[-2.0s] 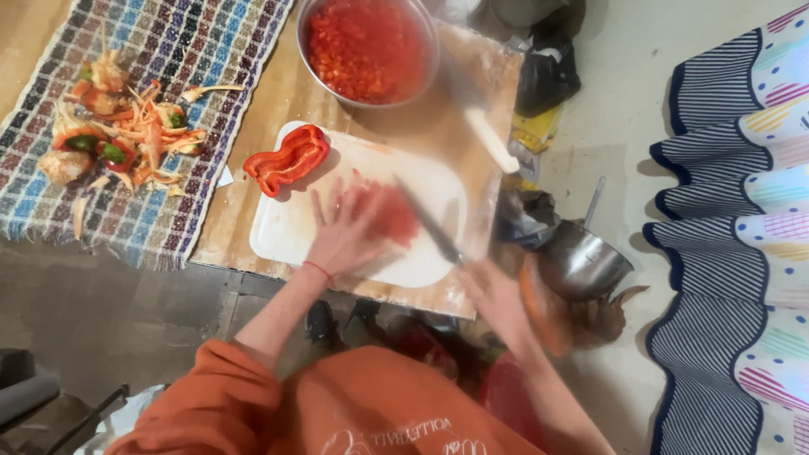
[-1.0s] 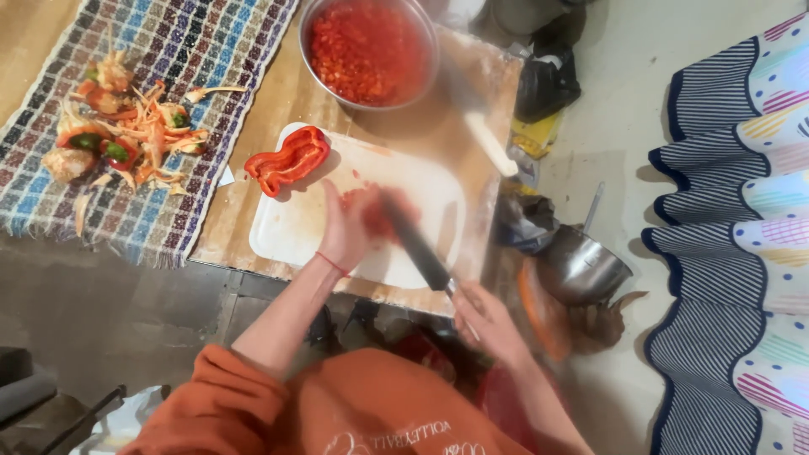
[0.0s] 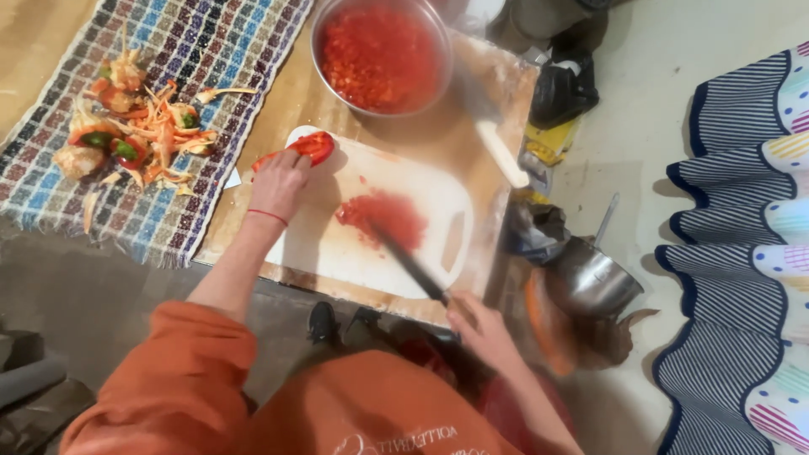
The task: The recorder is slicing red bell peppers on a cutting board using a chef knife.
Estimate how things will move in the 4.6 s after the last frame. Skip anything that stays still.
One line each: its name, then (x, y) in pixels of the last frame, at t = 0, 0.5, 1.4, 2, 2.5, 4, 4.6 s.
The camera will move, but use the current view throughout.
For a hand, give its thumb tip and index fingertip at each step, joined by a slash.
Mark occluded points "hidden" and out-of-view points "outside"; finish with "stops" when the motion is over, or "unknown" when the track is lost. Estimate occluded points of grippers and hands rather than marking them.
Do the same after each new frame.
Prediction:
dark-handled chef knife: (420, 276) (402, 250) (361, 237) (387, 248) (380, 251) (322, 218) (355, 258)
red bell pepper half: (298, 153) (302, 212) (312, 219) (305, 232) (272, 200) (310, 219) (307, 216)
left hand: (302, 175)/(304, 169) (273, 243)/(295, 225) (299, 249)/(311, 240) (301, 230)/(324, 214) (270, 207)/(252, 197) (327, 261)/(300, 195) (325, 263)/(300, 192)
right hand: (450, 313)/(450, 296) (432, 274)/(433, 259) (393, 283)/(384, 245) (411, 292)/(413, 261) (400, 279)/(404, 268) (356, 256)/(328, 207) (396, 312)/(380, 271)

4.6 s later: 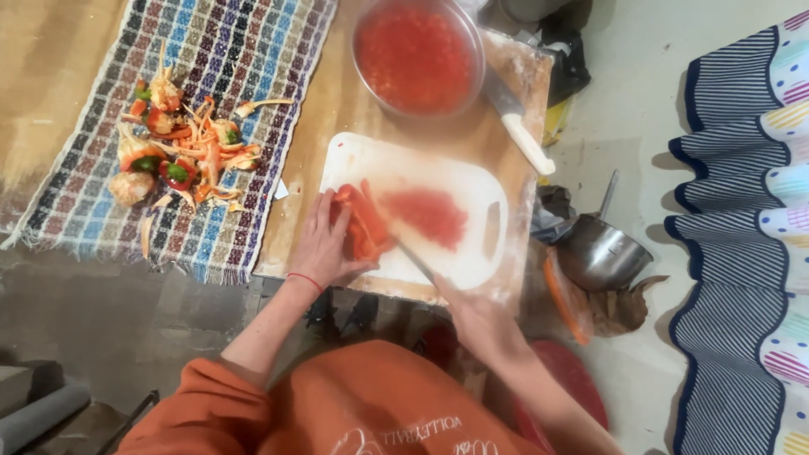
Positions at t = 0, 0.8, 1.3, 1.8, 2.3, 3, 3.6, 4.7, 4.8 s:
dark-handled chef knife: (415, 260) (381, 229) (416, 270) (379, 228) (391, 250) (378, 235) (375, 238) (401, 242) (395, 239)
left hand: (375, 268)/(344, 201) (376, 266)/(347, 202) (378, 270)/(349, 202) (376, 266)/(350, 204) (377, 267)/(349, 201) (338, 256)/(349, 231) (340, 242)/(350, 224) (348, 240)/(361, 221) (348, 241)/(361, 226)
right hand: (459, 308)/(441, 271) (415, 264)/(389, 214) (455, 330)/(446, 289) (410, 277)/(398, 231) (423, 299)/(407, 252) (406, 289)/(397, 247) (408, 284)/(391, 233) (424, 289)/(421, 250) (418, 292)/(415, 250)

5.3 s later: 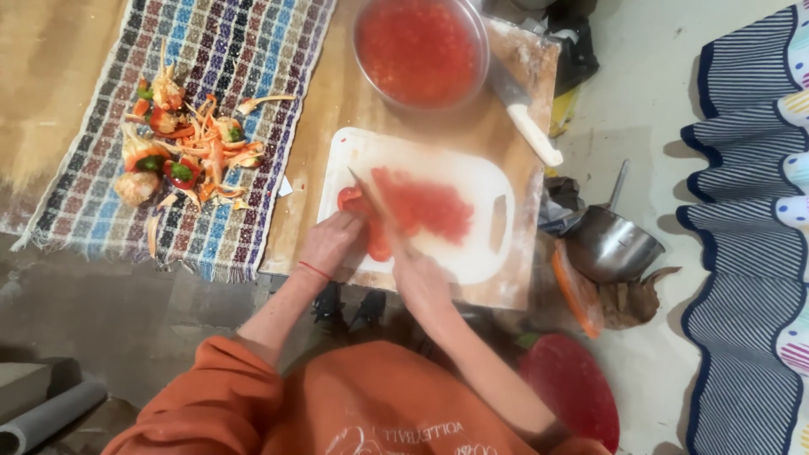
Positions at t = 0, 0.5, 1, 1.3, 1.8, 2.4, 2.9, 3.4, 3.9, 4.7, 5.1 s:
dark-handled chef knife: (382, 215) (412, 269) (386, 231) (370, 211) (414, 268) (372, 221) (387, 240) (401, 253) (376, 226) stops
left hand: (349, 233)/(360, 218) (345, 237)/(362, 218) (347, 233)/(353, 226) stops
right hand: (405, 260)/(391, 219) (444, 333)/(436, 288) (414, 283)/(404, 237) (398, 255)/(384, 223) (453, 335)/(443, 289) (405, 278)/(389, 234) (422, 294)/(406, 251) (435, 314)/(427, 271) (412, 279)/(393, 231) (402, 275)/(386, 232) (405, 273)/(385, 224)

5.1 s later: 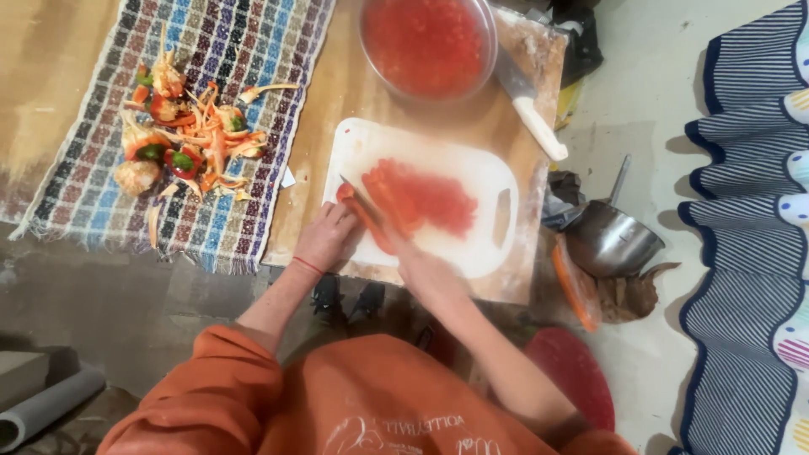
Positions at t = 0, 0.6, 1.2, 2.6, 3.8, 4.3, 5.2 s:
dark-handled chef knife: (375, 216) (412, 257) (366, 214) (348, 198) (405, 246) (388, 236) (378, 230)
right hand: (408, 266)/(388, 217) (447, 321)/(440, 278) (402, 272)/(383, 230) (387, 245)/(367, 204) (460, 299)/(439, 257) (419, 291)/(408, 249) (417, 280)/(399, 240)

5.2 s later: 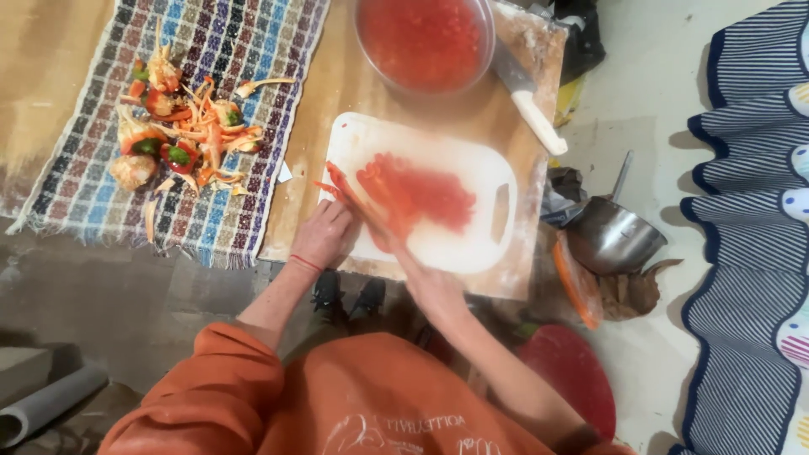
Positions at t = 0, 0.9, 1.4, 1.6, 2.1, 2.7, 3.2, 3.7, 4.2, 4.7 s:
dark-handled chef knife: (375, 227) (401, 245) (442, 250) (449, 251) (421, 255) (383, 244) (413, 249) (456, 256) stops
red bell pepper half: (365, 209) (372, 203) (382, 203) (384, 202) (378, 198) (382, 196) (377, 195) (388, 196) (390, 182) (397, 200)
left hand: (351, 225)/(347, 222) (346, 228)/(352, 217) (358, 231)/(371, 219) (356, 218)/(363, 199) (355, 216)/(353, 205) (337, 224)/(340, 214) (332, 229)/(343, 221) (371, 240)/(388, 223) (392, 235)/(404, 216) (388, 190)/(399, 185)
right hand: (415, 278)/(396, 238) (436, 303)/(428, 265) (461, 304)/(464, 268) (464, 306)/(468, 269) (447, 310)/(449, 274) (407, 293)/(404, 258) (430, 295)/(431, 258) (468, 304)/(475, 271) stops

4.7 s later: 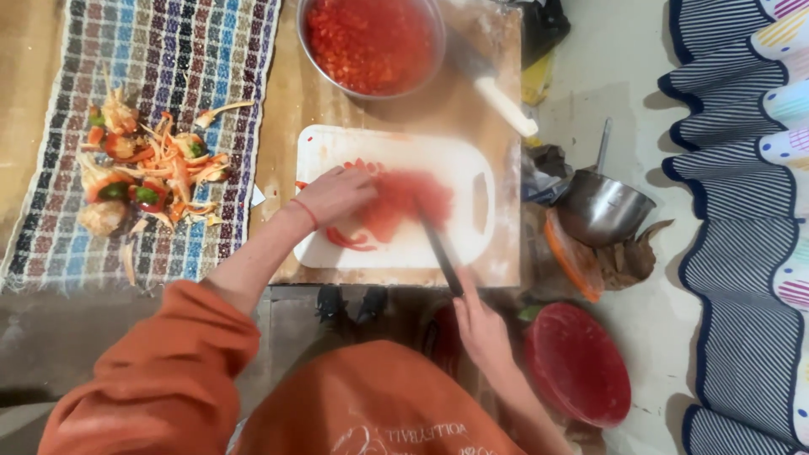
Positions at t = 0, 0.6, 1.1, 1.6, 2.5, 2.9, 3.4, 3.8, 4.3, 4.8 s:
dark-handled chef knife: (441, 255) (442, 256) (423, 245) (431, 239) (402, 214) (408, 213) (396, 221) (396, 222) (392, 211) (388, 210)
red bell pepper half: (370, 212) (370, 216) (365, 228) (366, 226) (358, 218) (358, 214) (324, 220) stops
left hand: (359, 204)/(369, 197) (352, 237)/(377, 187) (353, 246)/(365, 217) (357, 249)/(364, 209) (359, 230)/(349, 208) (367, 234)/(356, 191) (371, 225)/(360, 192) stops
right hand: (457, 302)/(463, 268) (457, 302)/(464, 269) (448, 274)/(444, 249) (459, 263)/(453, 243) (430, 239)/(430, 224) (425, 265)/(431, 245) (406, 264)/(417, 261) (408, 261)/(418, 259) (405, 249)/(417, 245) (401, 248)/(412, 235)

